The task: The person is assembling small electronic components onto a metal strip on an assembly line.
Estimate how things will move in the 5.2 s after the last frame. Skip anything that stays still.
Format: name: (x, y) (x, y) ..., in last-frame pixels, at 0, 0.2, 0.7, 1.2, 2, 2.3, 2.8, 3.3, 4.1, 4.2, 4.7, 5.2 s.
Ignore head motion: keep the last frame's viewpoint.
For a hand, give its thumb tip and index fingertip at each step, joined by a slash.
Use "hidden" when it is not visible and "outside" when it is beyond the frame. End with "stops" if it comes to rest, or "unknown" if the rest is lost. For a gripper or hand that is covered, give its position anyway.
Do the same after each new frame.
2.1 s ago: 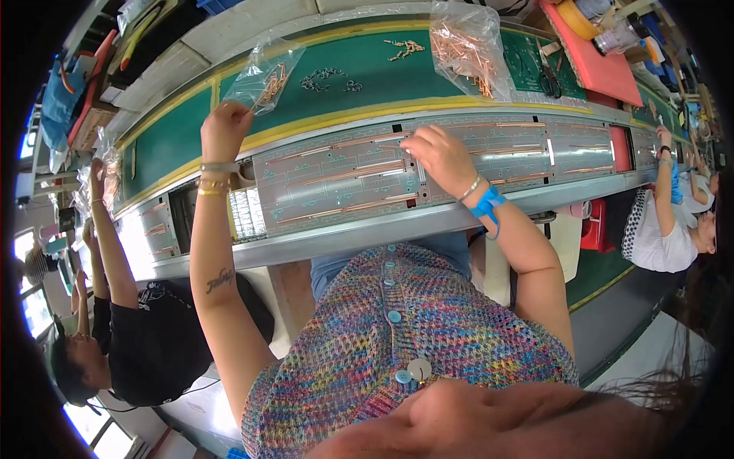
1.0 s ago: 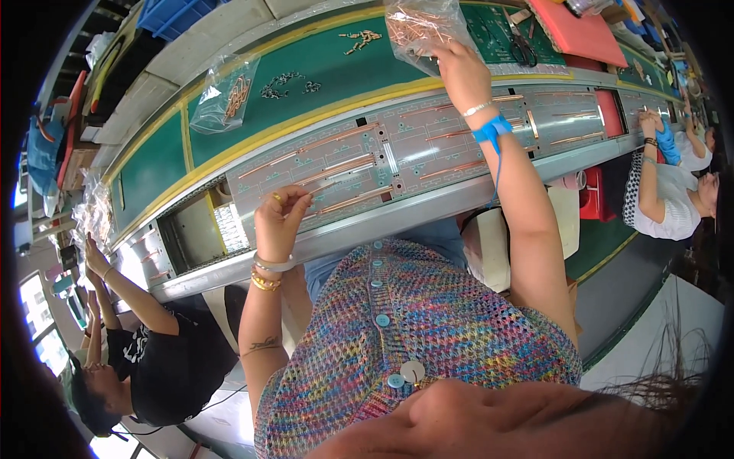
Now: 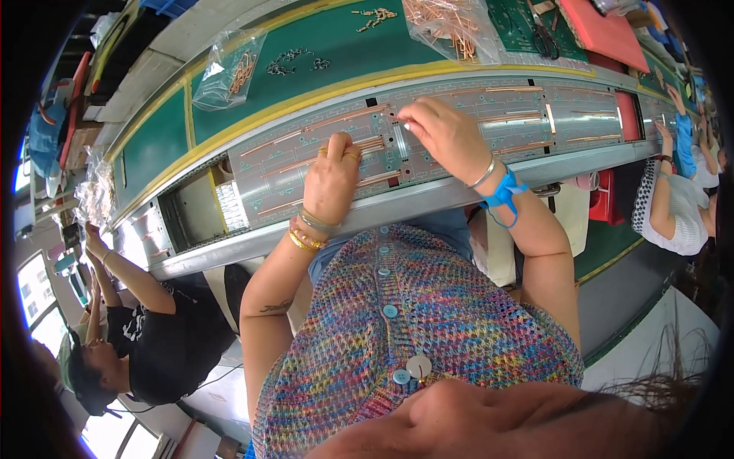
thin copper tube: (398, 122) (394, 135) (378, 165) (367, 182) hidden hidden hidden hidden hidden hidden hidden hidden
thin copper tube: hidden hidden hidden hidden hidden hidden (436, 5) (412, 40) (271, 193) (271, 188) (286, 139) (312, 125)
left hand: (358, 159)/(357, 153) (351, 161)/(354, 154) (351, 183)/(354, 152) (338, 206)/(348, 179) (392, 209)/(389, 174) (393, 194)/(389, 170) (439, 36)/(433, 31) (392, 50)/(385, 47) (264, 206)/(264, 197) (265, 200)/(265, 190) (278, 151)/(279, 145) (269, 159)/(276, 137)
right hand: (412, 127)/(407, 116) (418, 143)/(410, 134) (405, 169)/(393, 161) (397, 182)/(384, 174) (465, 74)/(468, 69) (460, 58)/(467, 57) (473, 74)/(476, 70) (395, 175)/(386, 169) (349, 208)/(327, 198) (353, 203)/(328, 192) (369, 230)/(354, 225) (383, 223)/(370, 215)

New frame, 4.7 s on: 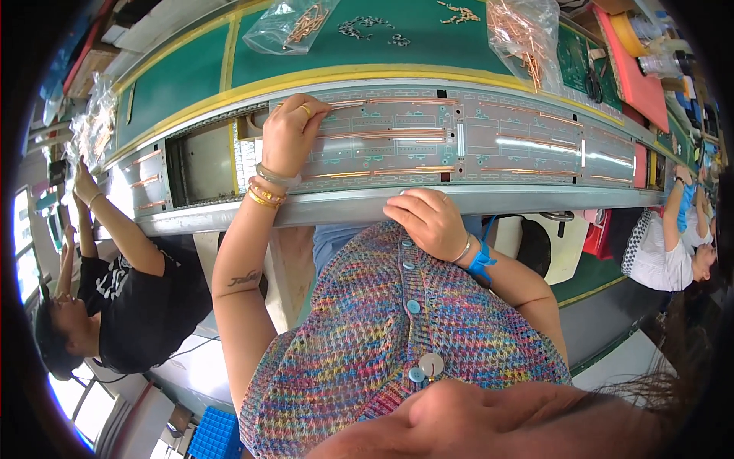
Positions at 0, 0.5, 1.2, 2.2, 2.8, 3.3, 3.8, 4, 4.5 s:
thin copper tube: (346, 104) (378, 98) (378, 98) (378, 98) (378, 98) (378, 98) (378, 98) (378, 98) hidden
short copper tube: hidden hidden (531, 76) (472, 135) (456, 171) (473, 142) (456, 145) (459, 133) (462, 140)
thin copper tube: hidden hidden hidden (489, 67) (441, 167) (434, 169) stops
left hand: (325, 115)/(329, 109) (312, 122)/(327, 100) (369, 104)/(379, 86) (475, 64)/(482, 58) (429, 177)/(440, 171) (424, 160)/(454, 145) (427, 141)/(455, 127) (427, 146)/(456, 132) (436, 151)/(457, 137)
right hand: (403, 219)/(392, 210) (422, 215)/(414, 205) (527, 86)/(534, 90) (471, 154)/(474, 141) (453, 192)/(454, 182) (473, 167)/(476, 152) (455, 158)/(458, 142) (455, 159)/(459, 145) (532, 72)/(536, 78)

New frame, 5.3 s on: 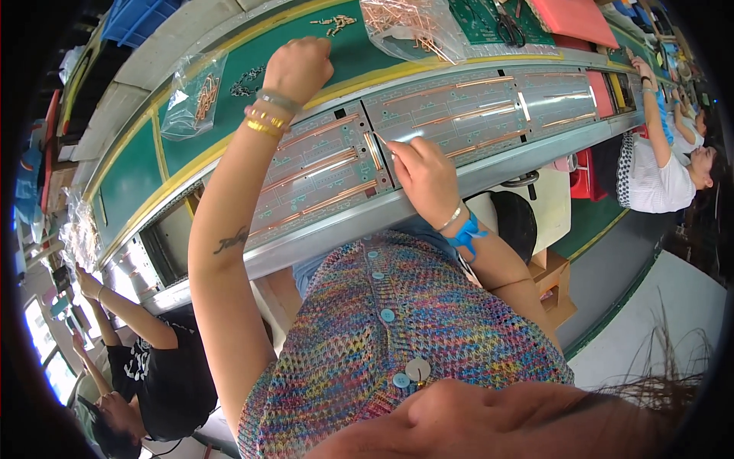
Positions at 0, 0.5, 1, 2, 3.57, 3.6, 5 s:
small bent copper piece: (328, 38) (322, 154) (355, 154) (352, 160) (323, 140) (323, 140) (341, 126)
left hand: (321, 58)/(322, 55) (316, 159)/(320, 150) (348, 168)/(352, 159) (356, 184)/(366, 174) (315, 149)/(319, 142) (315, 149)/(318, 142) (337, 137)/(336, 129)
right hand: (398, 160)/(392, 147) (392, 170)/(386, 158) (392, 176)/(402, 165) (401, 185)/(403, 180) (400, 185)/(397, 178) (400, 185)/(396, 177) (405, 176)/(397, 160)

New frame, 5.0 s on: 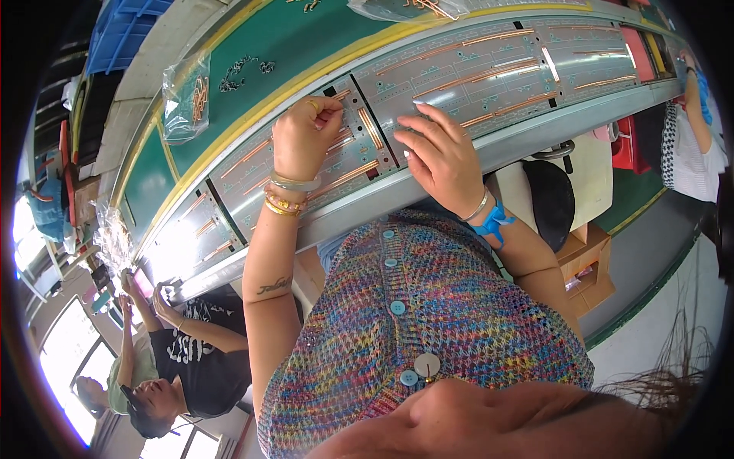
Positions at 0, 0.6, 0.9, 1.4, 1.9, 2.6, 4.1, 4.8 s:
small black clip: hidden hidden hidden (266, 62) (331, 163) (338, 188) hidden hidden
small black clip: hidden hidden hidden hidden hidden hidden (263, 68) (287, 145)
left hand: (339, 116)/(337, 108) (339, 116)/(342, 110) (282, 94)/(279, 90) (262, 68)/(262, 61) (328, 172)/(327, 163) (335, 197)/(333, 189) (260, 71)/(258, 65) (281, 155)/(284, 144)
right hand: (416, 151)/(403, 135) (414, 152)/(400, 137) (417, 152)/(405, 136) (417, 150)/(405, 135) (414, 150)/(404, 135) (415, 150)/(402, 136) (415, 150)/(403, 135) (405, 159)/(391, 149)

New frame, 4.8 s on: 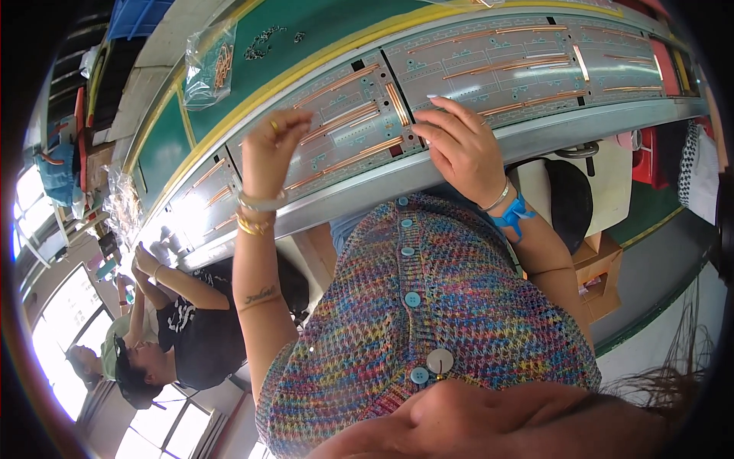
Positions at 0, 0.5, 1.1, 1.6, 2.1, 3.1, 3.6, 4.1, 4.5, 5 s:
grey metal plate with copper tubes: (320, 131) (320, 131) (320, 131) (320, 131) (320, 131) (320, 131) (314, 126) (377, 103) (466, 69) (519, 58)
grey metal plate with copper tubes: (485, 71) (485, 71) (485, 71) (485, 71) (485, 71) (485, 71) (485, 71) (551, 64) (615, 63) (638, 60)
grey metal plate with copper tubes: (623, 61) (623, 61) (623, 61) (623, 61) (623, 61) (623, 61) (623, 61) (657, 75) (687, 82) hidden
small black clip: (312, 117) (355, 164) (357, 164) (359, 161) (359, 159) (348, 160) hidden hidden hidden hidden
left hand: (305, 127)/(309, 116) (353, 176)/(353, 169) (352, 172)/(354, 167) (351, 178)/(360, 166) (353, 177)/(361, 166) (350, 176)/(347, 159) (272, 203)/(248, 180) (315, 195)/(307, 153) (306, 145)/(297, 109) (195, 177)/(180, 179)
right hand: (434, 141)/(421, 129) (433, 141)/(420, 129) (431, 141)/(419, 128) (435, 138)/(424, 125) (440, 133)/(425, 119) (433, 137)/(419, 126) (433, 147)/(418, 139) (327, 236)/(300, 219) (379, 192)/(367, 157) (445, 155)/(444, 126)

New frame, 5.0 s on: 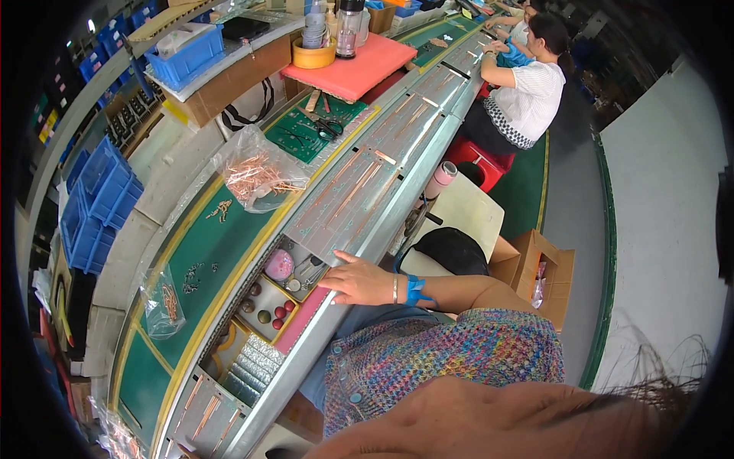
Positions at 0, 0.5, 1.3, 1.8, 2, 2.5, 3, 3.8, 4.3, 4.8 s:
grey metal plate with copper tubes: (440, 87) (420, 98) stops
grey metal plate with copper tubes: (206, 419) (219, 399) (259, 326) stops
thin copper tube: hidden hidden (175, 314) (175, 332) (198, 351) (260, 325) (281, 297) stops
thin copper tube: hidden hidden (284, 196) (251, 285) stops
thin copper tube: hidden hidden hidden hidden hidden hidden (284, 190) (296, 281) (306, 311) (309, 306)
left hand: (176, 410)/(163, 415) (202, 426)/(191, 437) (178, 320)/(178, 319) (178, 339)/(176, 337) (196, 361)/(193, 355) (257, 346)/(253, 339) (286, 311)/(286, 304) (290, 322)/(283, 304) (313, 337)/(294, 323) (330, 327)/(307, 305)
right hand: (335, 303)/(322, 286) (298, 215)/(297, 211) (313, 177)/(313, 177) (288, 266)/(281, 264) (284, 265)/(276, 265) (291, 262)/(273, 262) (296, 190)/(298, 188) (309, 271)/(302, 271) (325, 296)/(313, 297) (327, 284)/(313, 284)

